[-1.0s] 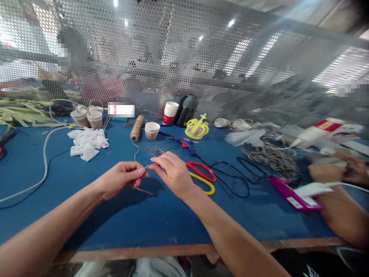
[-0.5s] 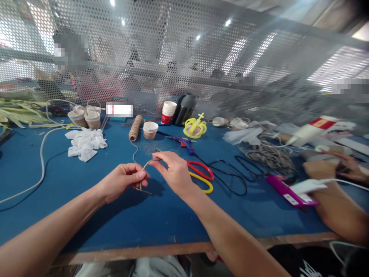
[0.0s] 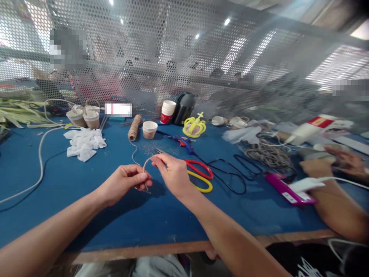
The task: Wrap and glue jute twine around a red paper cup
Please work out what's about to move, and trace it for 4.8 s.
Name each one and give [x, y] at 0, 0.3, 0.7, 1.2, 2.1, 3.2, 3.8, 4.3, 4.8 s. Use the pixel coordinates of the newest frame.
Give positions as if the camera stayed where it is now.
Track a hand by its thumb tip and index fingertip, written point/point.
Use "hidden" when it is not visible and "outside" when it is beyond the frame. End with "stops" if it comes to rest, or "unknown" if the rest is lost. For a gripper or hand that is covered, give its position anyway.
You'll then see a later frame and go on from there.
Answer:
short jute twine handle: [147, 161] [144, 156] [140, 154] [130, 151] [144, 164] [149, 167] [145, 170] [135, 176] [144, 173]
left hand: [150, 174]/[149, 178] [146, 169]/[146, 172] [144, 165]/[143, 166] [142, 163]/[141, 165] [134, 154]/[133, 158] [140, 163]/[139, 167] [139, 159]/[142, 162] [144, 163]/[145, 169] [137, 162]/[143, 160]
right hand: [153, 158]/[151, 160] [156, 156]/[153, 157] [155, 155]/[156, 151] [144, 169]/[145, 171] [152, 156]/[150, 159] [151, 159]/[152, 165] [158, 154]/[156, 154] [137, 192]/[132, 186] [160, 154]/[158, 159]

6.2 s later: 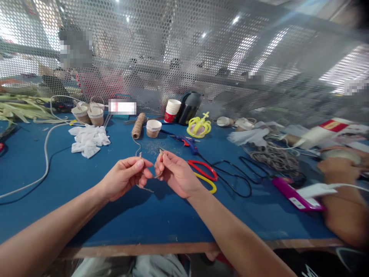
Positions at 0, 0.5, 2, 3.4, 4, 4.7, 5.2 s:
short jute twine handle: [154, 177] [152, 170] [148, 167] [150, 166] [151, 160] [147, 151] [145, 153]
left hand: [146, 162]/[151, 166] [144, 158]/[146, 160] [145, 162]/[143, 160] [151, 165]/[147, 170] [149, 152]/[150, 158] [151, 150]/[149, 161] [150, 149]/[150, 159]
right hand: [162, 154]/[163, 163] [165, 151]/[162, 159] [161, 154]/[158, 159] [157, 157]/[156, 162] [163, 152]/[159, 158] [161, 152]/[161, 155] [164, 151]/[163, 156]

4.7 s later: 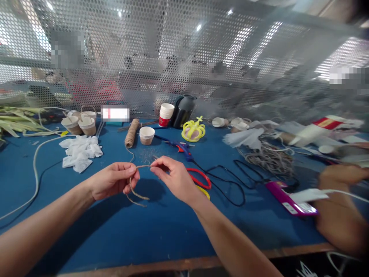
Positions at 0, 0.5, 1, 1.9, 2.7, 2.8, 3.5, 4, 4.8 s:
short jute twine handle: [135, 168] [134, 169] [122, 166] [130, 172] stops
blue hot glue gun: [183, 147] [183, 147] [183, 148] [176, 163] [176, 175] stops
left hand: [138, 168]/[137, 179] [137, 166]/[139, 176] [125, 170]/[128, 169] [131, 176]/[137, 173] [128, 174]/[133, 173] stops
right hand: [150, 168]/[151, 169] [153, 165]/[153, 170] [184, 144]/[185, 145] [164, 171]/[163, 172] [162, 178]/[164, 179] [162, 179]/[166, 183] [163, 180]/[166, 181] [163, 180]/[165, 182] [163, 175]/[163, 180]

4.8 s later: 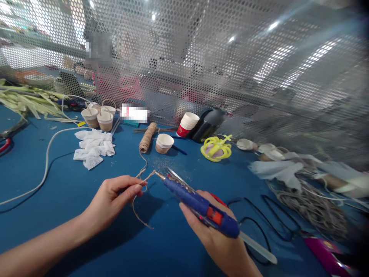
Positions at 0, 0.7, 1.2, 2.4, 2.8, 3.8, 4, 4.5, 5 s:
short jute twine handle: [142, 183] [141, 183] [142, 183] [134, 185] stops
left hand: [141, 186]/[147, 189] [140, 186]/[146, 188] [141, 187]/[146, 189] [139, 179]/[145, 185] [131, 173]/[135, 173] stops

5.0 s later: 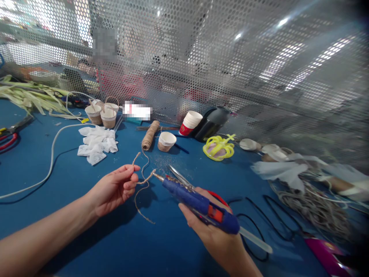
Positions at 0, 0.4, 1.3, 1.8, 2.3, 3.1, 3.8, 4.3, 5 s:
short jute twine handle: [135, 182] [135, 181] [130, 184] [131, 204] [133, 197] [133, 189] [133, 184] [136, 173] [161, 145]
blue hot glue gun: [199, 205] [199, 205] [190, 201] [194, 196] [193, 201] [201, 178] [197, 182] [215, 163] [208, 164]
left hand: [134, 171]/[138, 169] [133, 170]/[137, 168] [136, 167]/[137, 172] [143, 182]/[141, 191] [143, 178]/[141, 187] [139, 170]/[140, 177] [138, 167]/[139, 171] [140, 157]/[136, 163] [169, 146]/[162, 152]
right hand: [183, 202]/[182, 206] [182, 203]/[188, 214] [180, 208]/[182, 209] [181, 203]/[187, 216] [179, 209]/[184, 219] [189, 186]/[185, 194] [187, 193]/[183, 202] [205, 170]/[203, 172] [200, 157]/[200, 162]

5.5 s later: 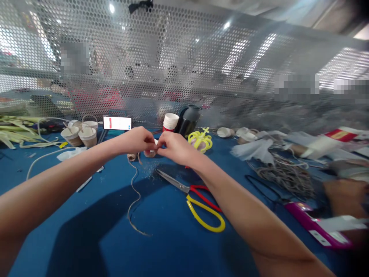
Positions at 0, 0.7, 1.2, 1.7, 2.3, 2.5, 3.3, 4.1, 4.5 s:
short jute twine handle: [155, 145] [152, 133] [153, 131] [153, 132] [153, 134] [153, 134] [154, 133] [164, 199] [157, 197]
small jute-wrapped paper cup: [150, 151] [150, 151] [150, 151] [150, 151] [150, 151] [150, 151] [154, 149] [151, 231] [148, 234]
left hand: [154, 148]/[152, 151] [147, 136]/[146, 138] [148, 134]/[149, 134] [148, 137]/[149, 137] [147, 138]/[148, 138] [146, 138]/[148, 138] [157, 156]/[152, 136] [130, 258]/[158, 204] [131, 265]/[154, 203]
right hand: [157, 150]/[157, 152] [158, 137]/[157, 139] [159, 134]/[158, 135] [158, 137]/[157, 138] [158, 138]/[156, 139] [157, 138]/[155, 139] [162, 134]/[161, 137] [149, 193]/[146, 198] [153, 197]/[145, 183]

